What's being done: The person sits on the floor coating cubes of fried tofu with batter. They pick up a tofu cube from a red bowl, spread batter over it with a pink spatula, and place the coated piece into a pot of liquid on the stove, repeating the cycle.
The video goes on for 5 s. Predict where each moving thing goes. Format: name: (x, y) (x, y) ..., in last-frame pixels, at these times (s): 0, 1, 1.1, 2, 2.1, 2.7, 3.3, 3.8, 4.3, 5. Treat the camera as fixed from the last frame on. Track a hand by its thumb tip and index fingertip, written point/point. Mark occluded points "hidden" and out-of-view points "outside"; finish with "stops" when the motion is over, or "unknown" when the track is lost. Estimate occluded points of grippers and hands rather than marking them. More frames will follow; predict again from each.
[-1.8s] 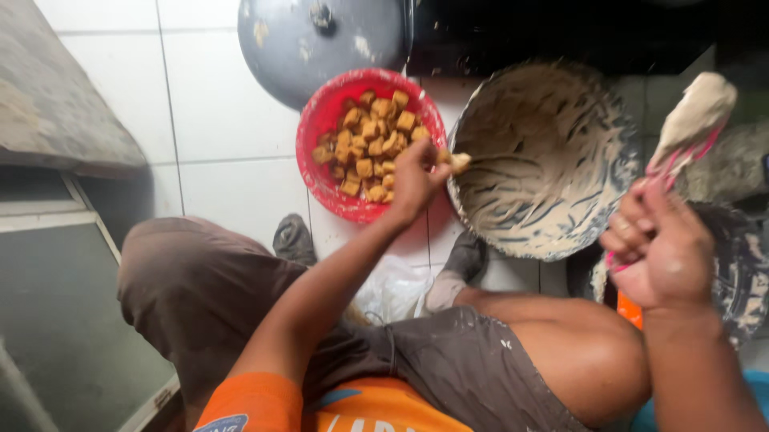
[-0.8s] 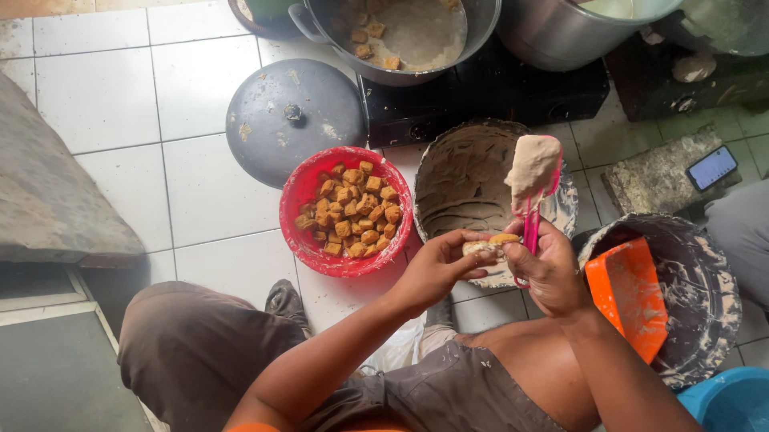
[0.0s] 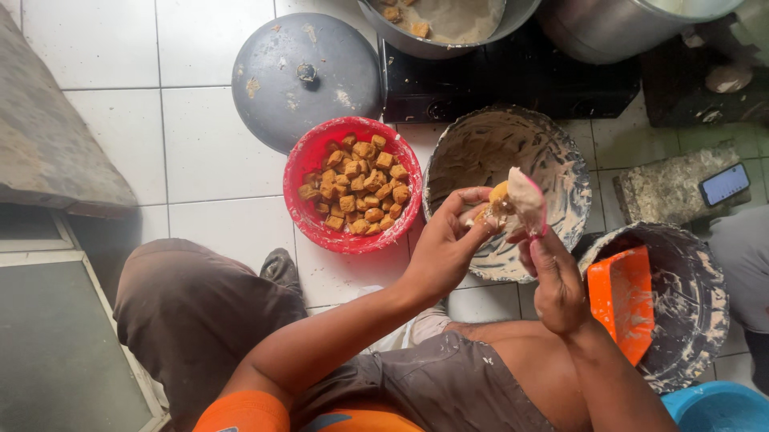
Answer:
pink spatula: (533, 221) (495, 235) (498, 227) (580, 194) (584, 194) (597, 224) (593, 209) (547, 205) (543, 224) (512, 224)
fried tofu cube: (499, 202) (461, 178) (460, 187) (413, 13) outside hidden hidden hidden hidden hidden
fried tofu cube: hidden hidden hidden hidden hidden hidden hidden (513, 232) (503, 248) (494, 217)
left hand: (495, 222)/(496, 197) (445, 195)/(450, 172) (449, 203)/(457, 177) (402, 74)/(397, 61) (397, 97)/(388, 78) (350, 236)/(343, 206) (340, 223)/(337, 212) (493, 248)/(492, 231) (485, 232)/(493, 230) (479, 228)/(484, 219)
right hand: (539, 240)/(511, 238) (505, 251)/(516, 239) (511, 248)/(518, 239) (586, 210)/(558, 226) (592, 213)/(562, 228) (615, 234)/(582, 265) (607, 223)/(570, 236) (516, 244)/(510, 232) (526, 246)/(516, 248) (523, 246)/(495, 255)

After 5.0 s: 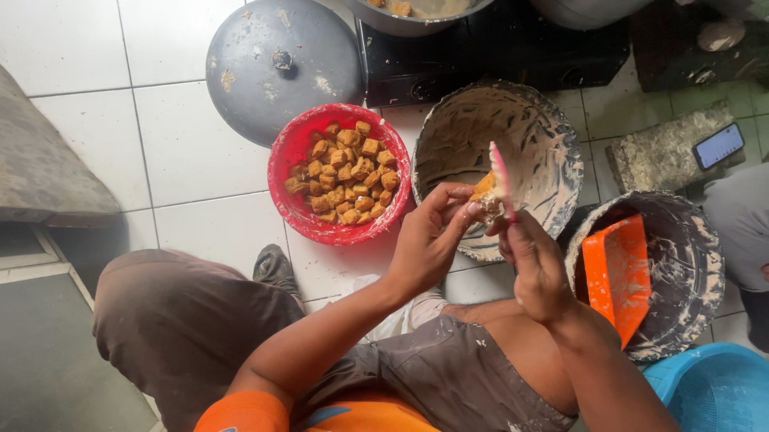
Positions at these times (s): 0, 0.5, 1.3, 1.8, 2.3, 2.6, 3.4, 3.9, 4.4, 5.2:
pink spatula: (506, 202) (521, 199) (543, 193) (563, 190) (597, 173) (530, 209) (512, 158) (532, 141) (588, 151) (534, 193)
fried tofu cube: (487, 196) (453, 162) (398, 156) hidden hidden hidden hidden hidden hidden hidden
fried tofu cube: hidden hidden hidden hidden hidden hidden hidden hidden (470, 178) (494, 226)
left hand: (471, 209)/(477, 199) (435, 176)/(445, 166) (404, 168)/(407, 156) (362, 44)/(356, 26) (335, 229)/(329, 204) (324, 223)/(319, 223) (324, 229)/(319, 227) (337, 220)/(335, 212) (469, 181)/(460, 169) (482, 227)/(491, 223)
right hand: (519, 224)/(490, 235) (522, 217)/(524, 214) (543, 212)/(549, 210) (566, 213)/(546, 208) (590, 188)/(591, 185) (534, 218)/(532, 216) (517, 159)/(510, 158) (531, 160)/(528, 159) (556, 191)/(562, 193) (506, 228)/(509, 214)

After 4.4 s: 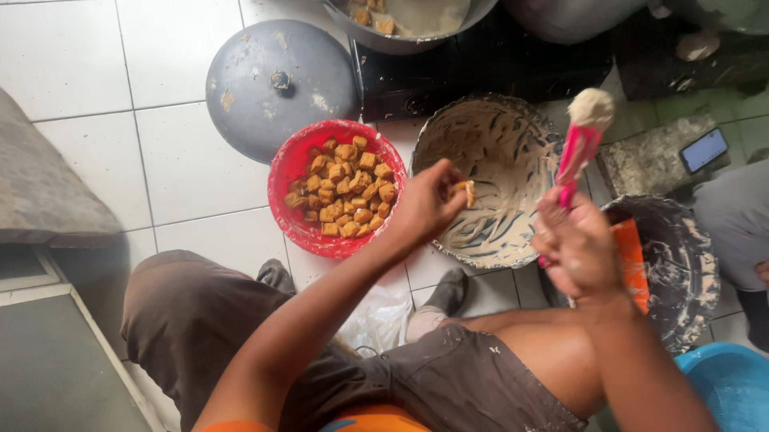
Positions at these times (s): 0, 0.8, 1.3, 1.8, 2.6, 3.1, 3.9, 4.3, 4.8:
pink spatula: (573, 166) (525, 205) (494, 218) (501, 213) (494, 222) (570, 206) (578, 212) (566, 206) (526, 198)
fried tofu cube: (464, 192) (488, 237) (456, 193) (451, 197) (426, 213) (399, 84) hidden hidden hidden
left hand: (463, 195)/(454, 184) (478, 239)/(486, 235) (452, 211)/(452, 187) (450, 211)/(439, 183) (419, 227)/(416, 205) (393, 92)/(365, 79) (336, 227)/(329, 207) (343, 188)/(336, 164) (446, 209)/(446, 200)
right hand: (545, 203)/(551, 204) (500, 239)/(502, 225) (505, 231)/(482, 238) (501, 230)/(509, 226) (504, 237)/(484, 249) (580, 222)/(552, 235) (591, 230)/(565, 252) (578, 220)/(553, 243) (497, 227)/(504, 225)

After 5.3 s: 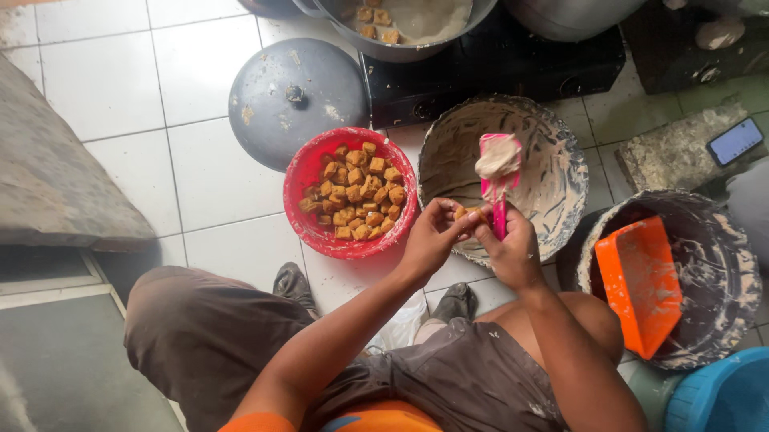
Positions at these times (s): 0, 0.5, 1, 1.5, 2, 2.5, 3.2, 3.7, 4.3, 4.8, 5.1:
pink spatula: (499, 192) (510, 196) (472, 206) (485, 209) (501, 202) (467, 217) (488, 201) (516, 189) (468, 255) (468, 213) (524, 195)
fried tofu cube: (471, 215) (480, 223) (453, 204) (449, 203) (400, 180) (414, 199) (380, 71) hidden hidden hidden hidden
left hand: (469, 216)/(463, 210) (466, 226)/(473, 226) (446, 217)/(451, 186) (454, 219)/(448, 189) (406, 186)/(401, 167) (417, 204)/(415, 184) (376, 103)/(374, 91) (337, 188)/(338, 183) (362, 253)/(352, 243) (347, 242)/(344, 238) (359, 205)/(358, 212)
right hand: (477, 220)/(481, 212) (489, 227)/(487, 223) (490, 221)/(476, 227) (489, 224)/(497, 218) (506, 216)/(512, 212) (480, 230)/(477, 228) (508, 225)/(493, 234) (520, 207)/(515, 215) (472, 258)/(474, 255) (474, 223)/(461, 227) (524, 210)/(512, 212)

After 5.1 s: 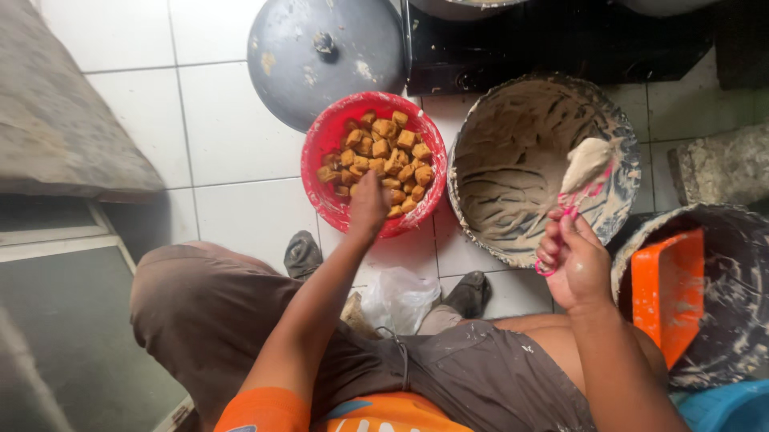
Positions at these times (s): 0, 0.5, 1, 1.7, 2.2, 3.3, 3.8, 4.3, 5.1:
pink spatula: (573, 198) (603, 220) (598, 228) (553, 223) (573, 230) (575, 227) (569, 218) (538, 185) (525, 204)
fried tofu cube: hidden (553, 232) (542, 244) (532, 198) (535, 200) (436, 226) hidden hidden hidden
left hand: (381, 179)/(378, 185) (546, 223)/(542, 216) (520, 238)/(524, 232) (522, 204)/(523, 195) (532, 231)/(528, 196) (438, 228)/(439, 225) unknown
right hand: (569, 215)/(555, 215) (547, 252)/(572, 230) (560, 242)/(562, 237) (560, 241)/(529, 245) (567, 244)/(574, 242) (580, 254)/(559, 257) (573, 240)/(550, 243) (535, 209)/(527, 203) (529, 217)/(524, 215)

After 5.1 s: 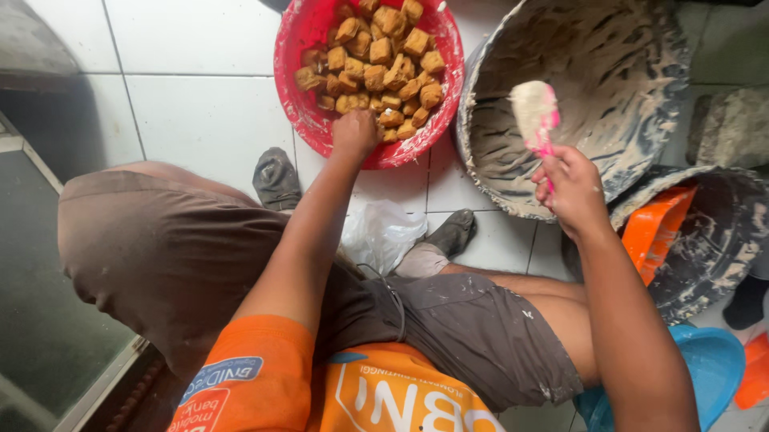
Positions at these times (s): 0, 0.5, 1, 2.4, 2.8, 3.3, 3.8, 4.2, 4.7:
pink spatula: (543, 142) (582, 153) (611, 157) (615, 170) (616, 176) (639, 192) (642, 198) (677, 196) (704, 199)
fried tofu cube: hidden (493, 123) hidden (560, 138) (602, 137) (592, 144) (584, 150) (486, 63) outside
left hand: (379, 126)/(373, 121) (492, 130)/(491, 93) (570, 206)/(614, 192) (563, 139)/(562, 132) (595, 151)/(596, 127) (605, 190)/(629, 125) (570, 184)/(598, 131) (483, 96)/(485, 67) outside
right hand: (544, 158)/(537, 154) (562, 170)/(557, 177) (589, 187)/(573, 168) (595, 192)/(569, 183) (609, 202)/(575, 189) (628, 210)/(646, 207) (630, 214)/(653, 215) (660, 216)/(675, 217) (688, 216)/(682, 205)

